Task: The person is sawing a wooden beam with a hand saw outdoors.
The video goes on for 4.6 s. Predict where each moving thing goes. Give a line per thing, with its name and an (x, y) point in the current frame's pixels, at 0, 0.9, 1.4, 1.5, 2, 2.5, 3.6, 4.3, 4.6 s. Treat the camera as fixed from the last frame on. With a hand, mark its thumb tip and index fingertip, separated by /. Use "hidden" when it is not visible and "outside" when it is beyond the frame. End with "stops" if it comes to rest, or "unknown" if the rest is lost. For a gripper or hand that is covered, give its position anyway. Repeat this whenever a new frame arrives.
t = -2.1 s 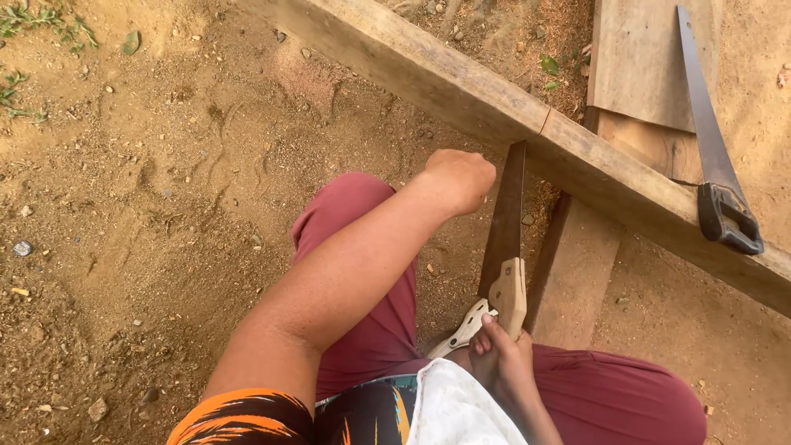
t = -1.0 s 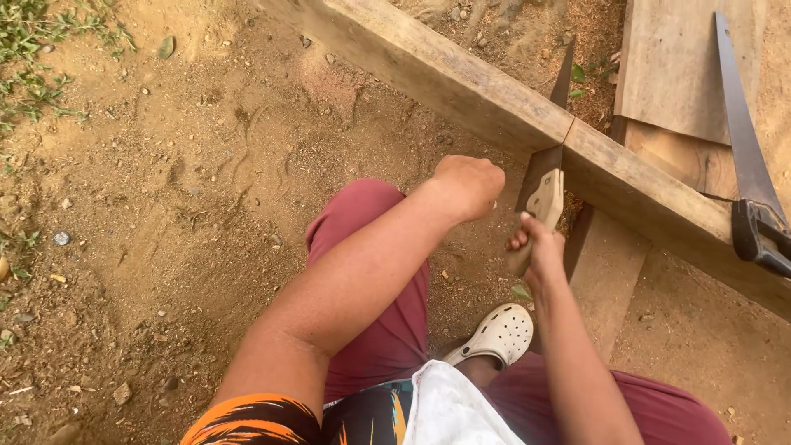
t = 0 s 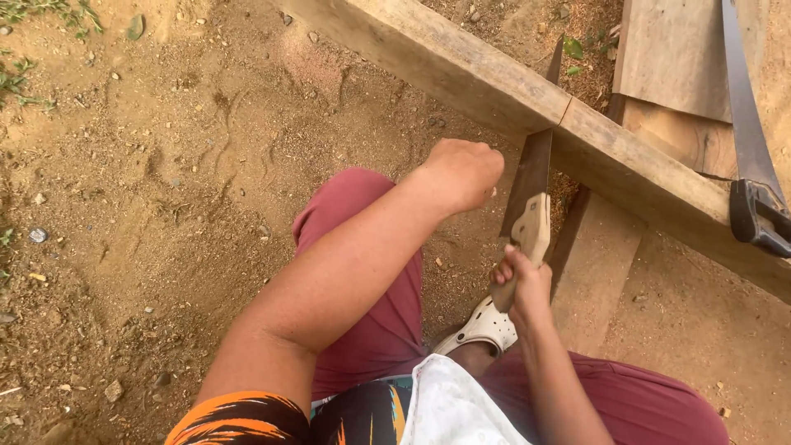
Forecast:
hand saw with wooden handle: (530, 184) (514, 253) (520, 250) (519, 214) (550, 134) (516, 232) (518, 224) (519, 244) (531, 176)
left hand: (492, 195)/(480, 181) (489, 192)/(476, 180) (487, 186)/(471, 181) (487, 191)/(472, 179) (484, 188)/(470, 175) (490, 184)/(475, 173) (483, 182)/(472, 171) stops
right hand: (508, 248)/(509, 253) (506, 340)/(506, 359) (500, 325)/(499, 338) (498, 282)/(497, 286) (529, 176)/(528, 183) (500, 304)/(502, 318) (505, 294)/(504, 308) (508, 319)/(511, 335) (516, 236)/(518, 247)

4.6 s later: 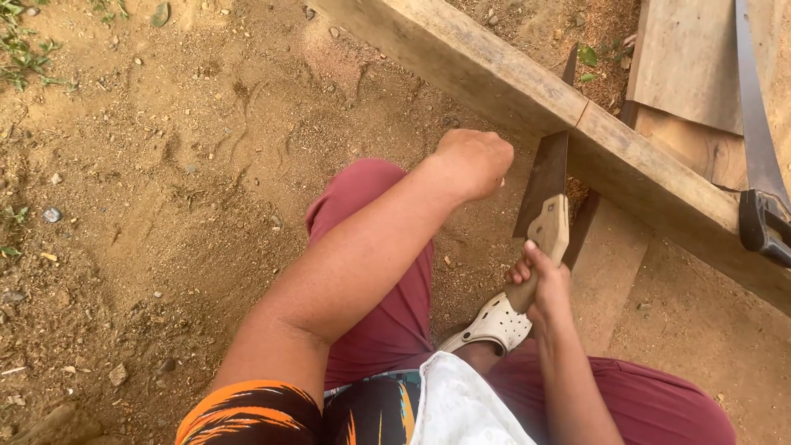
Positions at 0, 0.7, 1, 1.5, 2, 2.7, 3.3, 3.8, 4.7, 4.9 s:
hand saw with wooden handle: (544, 185) (540, 226) (526, 239) (556, 180) (538, 202) (529, 226) (560, 157) (548, 168) (552, 161) (563, 159)
right hand: (527, 244)/(528, 255) (519, 293)/(518, 298) (510, 309)/(507, 318) (534, 236)/(537, 248) (520, 264)/(518, 268) (506, 293)/(504, 295) (537, 208)/(536, 212) (523, 228)/(523, 229) (525, 214)/(528, 222) (535, 210)/(536, 213)

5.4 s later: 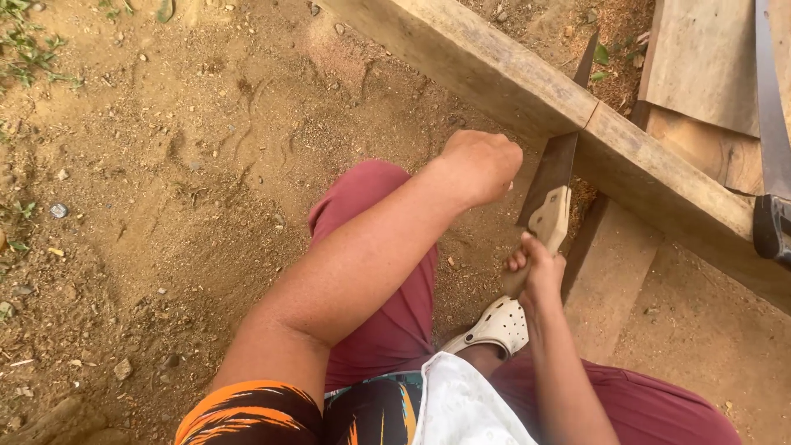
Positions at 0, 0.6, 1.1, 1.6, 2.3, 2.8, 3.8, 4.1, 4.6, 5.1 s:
hand saw with wooden handle: (551, 178) (539, 226) (563, 160) (537, 217) (539, 215) (552, 173) (560, 158) (539, 153) (508, 159) (515, 189)
left hand: (508, 185)/(496, 174) (511, 181)/(502, 172) (504, 186)/(495, 171) (508, 184)/(495, 173) (502, 180)/(494, 172) (503, 181)/(490, 169) (490, 183)/(477, 164) (523, 217)/(483, 203) (489, 210)/(478, 209) (478, 267)/(472, 260)
right hand: (524, 235)/(523, 237) (511, 296)/(512, 301) (537, 216)/(538, 218) (511, 284)/(509, 286) (510, 281)/(510, 285) (525, 230)/(527, 239) (527, 210)/(517, 218) (499, 220)/(491, 210) (659, 210)/(641, 191) (717, 223)/(721, 208)

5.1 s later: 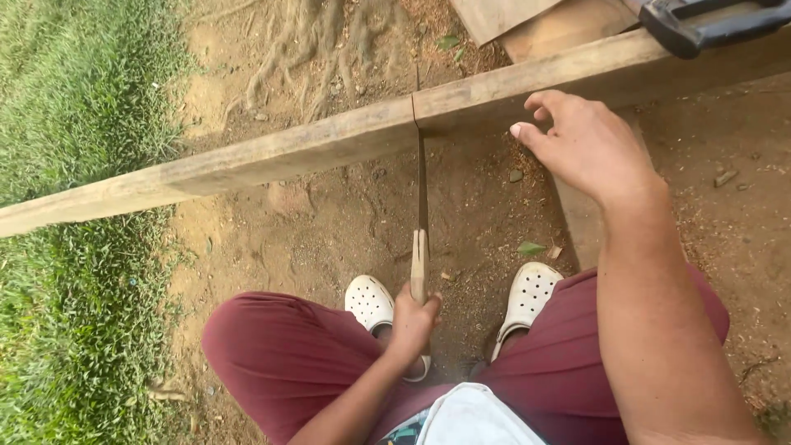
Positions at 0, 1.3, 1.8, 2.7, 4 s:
hand saw with wooden handle: (421, 213) (416, 210) (414, 164) (414, 199) (409, 163)
left hand: (437, 293)/(431, 290) (432, 288)/(426, 287) (430, 222)/(423, 216) (430, 267)/(427, 262) (426, 216)/(424, 216)
right hand: (519, 130)/(534, 102) (515, 141)/(531, 113) (512, 150)/(529, 122) (508, 155)/(525, 127) (506, 156)/(524, 127)

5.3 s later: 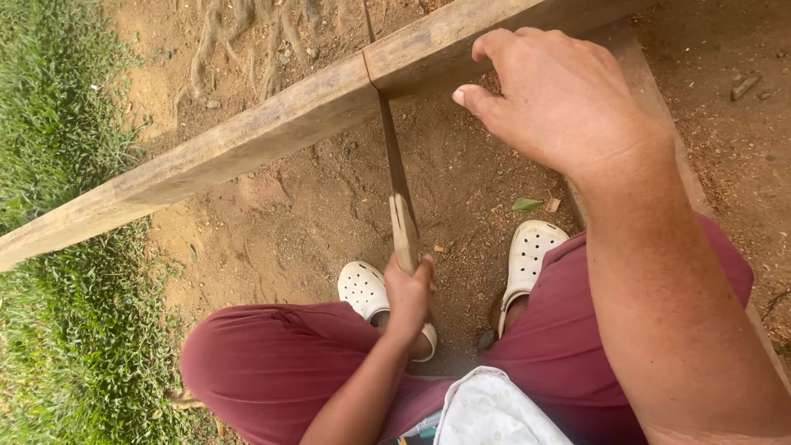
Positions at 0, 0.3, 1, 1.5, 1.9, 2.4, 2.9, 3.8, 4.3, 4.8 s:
hand saw with wooden handle: (398, 179) (375, 111) (372, 115) (410, 228) (395, 221) (372, 111) (404, 218) (376, 136) (402, 208) (374, 123)
left hand: (429, 257)/(422, 252) (408, 175)/(404, 173) (407, 174)/(400, 172) (446, 299)/(444, 311) (429, 309)/(422, 319) (402, 166)/(400, 178) (433, 295)/(429, 303) (407, 201)/(404, 206) (433, 282)/(426, 289) (407, 185)/(405, 187)
right hand: (463, 93)/(486, 46) (469, 94)/(491, 46) (463, 101)/(484, 49) (467, 105)/(487, 52) (474, 106)/(494, 54) (469, 107)/(489, 55) (471, 109)/(492, 56) (462, 120)/(479, 69) (467, 120)/(485, 66) (455, 132)/(482, 88)

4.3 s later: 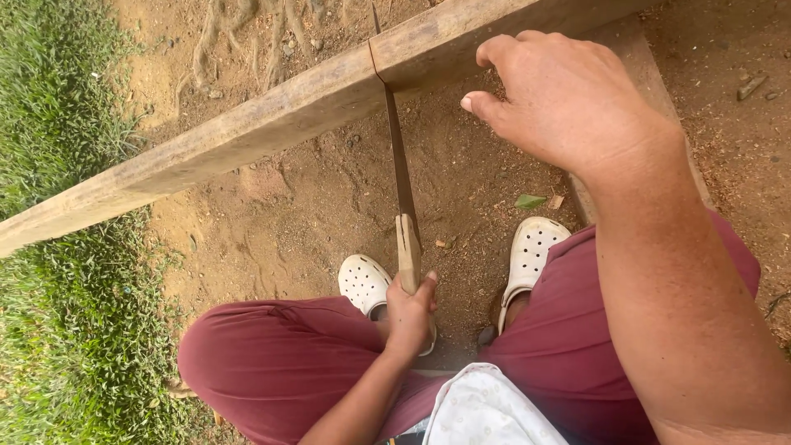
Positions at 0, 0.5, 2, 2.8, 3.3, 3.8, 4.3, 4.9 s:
hand saw with wooden handle: (405, 198) (381, 112) (393, 156) (402, 179) (393, 137) (388, 116) (402, 173) (399, 188)
left hand: (434, 272)/(427, 278) (411, 175)/(409, 177) (422, 232)/(420, 239) (427, 254)/(422, 260) (421, 208)/(418, 211) (414, 181)/(414, 182) (430, 247)/(425, 251) (430, 262)/(424, 267)
right hand: (472, 106)/(491, 53) (460, 119)/(487, 76) (477, 105)/(493, 52) (477, 107)/(492, 57) (479, 110)/(496, 59) (476, 113)/(493, 59) stops

